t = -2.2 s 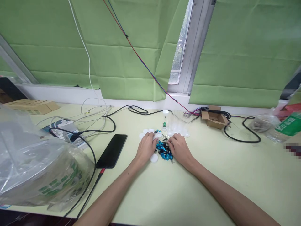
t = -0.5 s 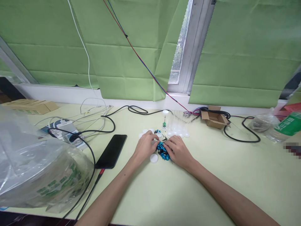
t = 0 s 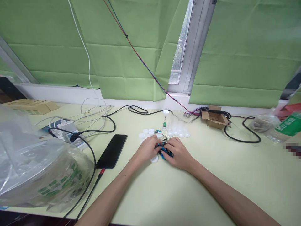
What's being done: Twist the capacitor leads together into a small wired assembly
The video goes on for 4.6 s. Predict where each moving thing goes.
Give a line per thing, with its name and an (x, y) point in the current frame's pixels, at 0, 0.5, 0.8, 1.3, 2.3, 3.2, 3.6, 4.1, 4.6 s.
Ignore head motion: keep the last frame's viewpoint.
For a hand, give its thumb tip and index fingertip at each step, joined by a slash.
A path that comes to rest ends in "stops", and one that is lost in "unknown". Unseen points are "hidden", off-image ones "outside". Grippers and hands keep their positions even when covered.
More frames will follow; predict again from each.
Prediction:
small blue component with wire leads: hidden hidden (161, 144) (159, 134) stops
left hand: (160, 146)/(162, 150) (160, 147)/(160, 151) (161, 143)/(162, 145) (163, 135)/(161, 136) (164, 136)/(163, 136) stops
right hand: (164, 151)/(163, 152) (164, 153)/(163, 153) (162, 152)/(164, 152) (174, 138)/(171, 137) (173, 143)/(167, 144) (173, 144)/(167, 145) (174, 143)/(168, 144) stops

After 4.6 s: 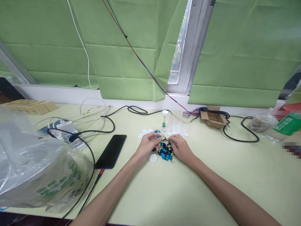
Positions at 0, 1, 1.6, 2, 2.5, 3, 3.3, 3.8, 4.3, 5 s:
small blue component with wire leads: (160, 136) (158, 138) (158, 138) (158, 138) (159, 139) (161, 142) (162, 145) (166, 149) (163, 144) (160, 140)
left hand: (164, 138)/(162, 137) (160, 139)/(162, 136) (159, 139)/(162, 136) (160, 139)/(163, 136) (161, 140)/(164, 137) (163, 143)/(167, 141) (167, 147)/(167, 146) (171, 143)/(172, 150) (167, 137)/(167, 143) (162, 133)/(162, 139)
right hand: (174, 142)/(166, 142) (174, 139)/(168, 138) (175, 141)/(167, 139) (175, 141)/(166, 140) (176, 141)/(167, 140) (176, 141)/(167, 139) (176, 139)/(170, 136) (176, 139)/(172, 135) (177, 140)/(175, 135) (178, 140)/(175, 142)

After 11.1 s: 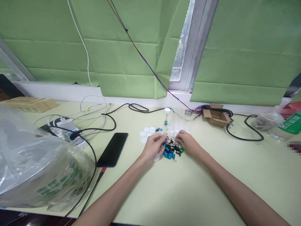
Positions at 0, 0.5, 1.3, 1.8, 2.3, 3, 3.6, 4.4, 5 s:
right hand: (177, 138)/(176, 142) (178, 138)/(177, 141) (178, 139)/(177, 143) (177, 138)/(176, 143) (176, 136)/(175, 140) (172, 138)/(170, 141) (171, 139)/(168, 142) (173, 138)/(170, 139) (178, 136)/(175, 137)

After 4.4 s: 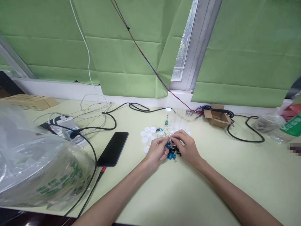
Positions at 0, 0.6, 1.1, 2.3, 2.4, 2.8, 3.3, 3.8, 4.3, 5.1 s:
thin silver wire lead piece: hidden hidden hidden (180, 133) (180, 133) (183, 143) (177, 138) (174, 139) stops
right hand: (174, 138)/(171, 139) (178, 136)/(176, 137) (177, 138)/(177, 141) (182, 136)/(176, 134) (182, 137)/(176, 134) (179, 140)/(173, 136) (180, 136)/(176, 139) (177, 137)/(174, 141) (177, 137)/(174, 141) (175, 141)/(170, 143)

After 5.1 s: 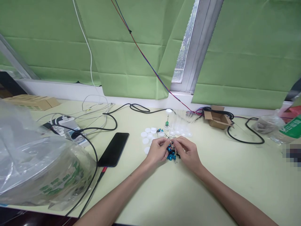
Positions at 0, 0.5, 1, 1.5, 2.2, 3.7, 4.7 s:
small blue component with wire leads: (169, 148) (169, 147) (169, 140) stops
left hand: (172, 139)/(171, 147) (172, 138)/(171, 146) (172, 136)/(172, 138) (172, 138)/(170, 136) (172, 139)/(171, 135) (173, 140)/(173, 139) (174, 140)/(172, 139)
right hand: (175, 142)/(170, 144) (176, 142)/(170, 146) (178, 141)/(171, 139) (179, 140)/(174, 137) (179, 140)/(173, 137) (180, 139)/(175, 139) (180, 140)/(175, 140)

